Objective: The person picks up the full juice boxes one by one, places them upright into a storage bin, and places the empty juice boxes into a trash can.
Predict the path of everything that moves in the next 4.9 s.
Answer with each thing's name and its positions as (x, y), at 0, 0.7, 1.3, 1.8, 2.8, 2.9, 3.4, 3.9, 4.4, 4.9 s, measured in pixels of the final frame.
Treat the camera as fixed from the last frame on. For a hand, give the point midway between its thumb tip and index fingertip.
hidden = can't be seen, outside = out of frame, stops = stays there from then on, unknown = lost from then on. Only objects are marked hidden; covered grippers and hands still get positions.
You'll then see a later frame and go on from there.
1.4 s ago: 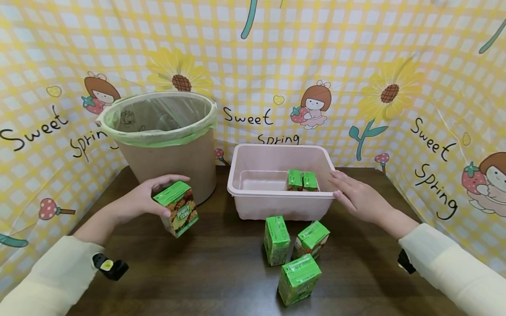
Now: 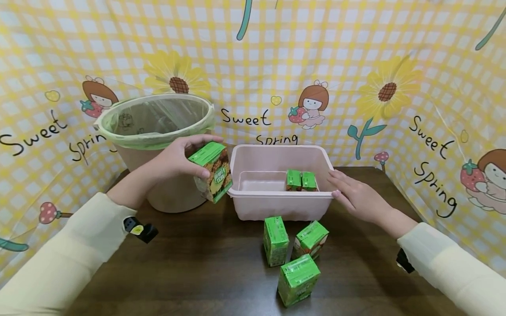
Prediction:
green and brown juice box: (212, 172) (238, 157) (258, 158) (266, 166) (275, 174) (275, 174) (276, 177) stops
left hand: (211, 156) (237, 141) (258, 144) (267, 152) (275, 167) (276, 168) (276, 173) (277, 179) stops

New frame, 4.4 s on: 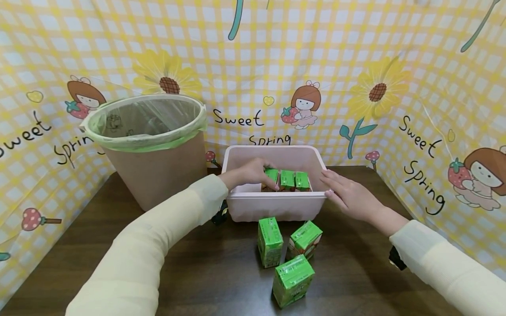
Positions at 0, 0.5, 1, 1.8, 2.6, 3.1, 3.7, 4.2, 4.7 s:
left hand: (270, 181) (269, 182) (267, 183) (267, 180) (261, 169) (254, 160) (237, 148) (210, 133) (165, 121)

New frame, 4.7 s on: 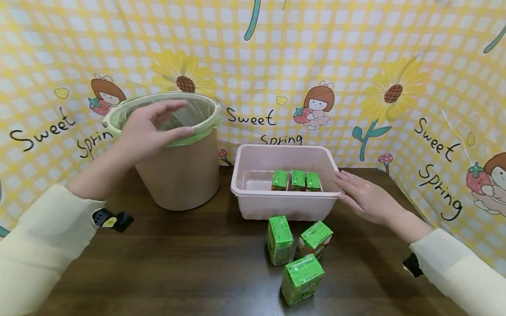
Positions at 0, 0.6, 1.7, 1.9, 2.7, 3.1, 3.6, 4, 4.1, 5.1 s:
green and red juice box: (315, 241) (315, 241) (315, 241) (315, 241) (315, 241) (314, 240) (314, 242) (317, 239) (317, 238) (323, 219)
left hand: (183, 118) (150, 130) (142, 131) stops
right hand: (326, 186) (326, 190) (318, 219) (313, 224) (306, 232) (304, 232) (306, 233) (309, 229) (310, 227) (321, 207)

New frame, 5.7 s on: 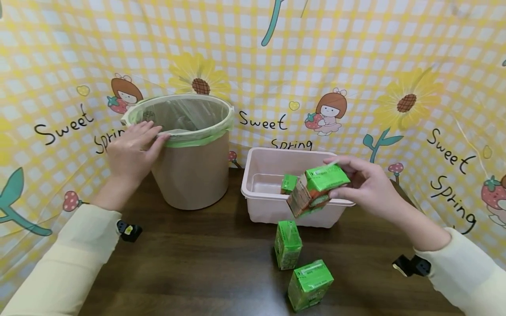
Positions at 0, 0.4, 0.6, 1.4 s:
green and red juice box: (318, 190) (296, 155) (280, 139) (237, 94)
right hand: (316, 179) (294, 144) (280, 127) (237, 81)

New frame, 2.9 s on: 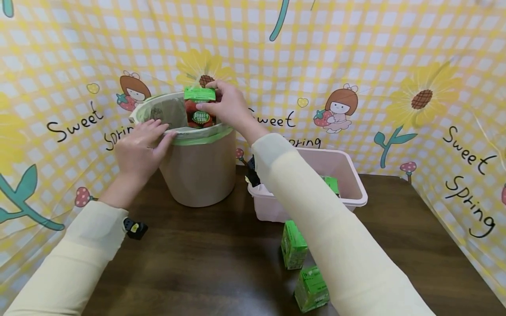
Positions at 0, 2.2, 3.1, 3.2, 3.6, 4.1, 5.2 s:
right hand: (194, 98) (232, 113) (274, 155) (277, 160) (289, 178) (301, 201) (321, 259)

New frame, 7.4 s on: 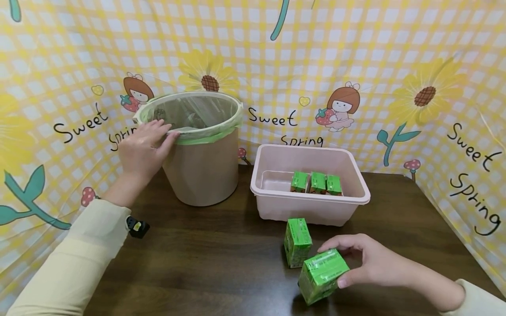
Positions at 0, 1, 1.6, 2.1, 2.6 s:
green tea juice box: (323, 276) (309, 212) (267, 141) (243, 102) hidden
right hand: (319, 265) (307, 203) (267, 133) (244, 92) unknown

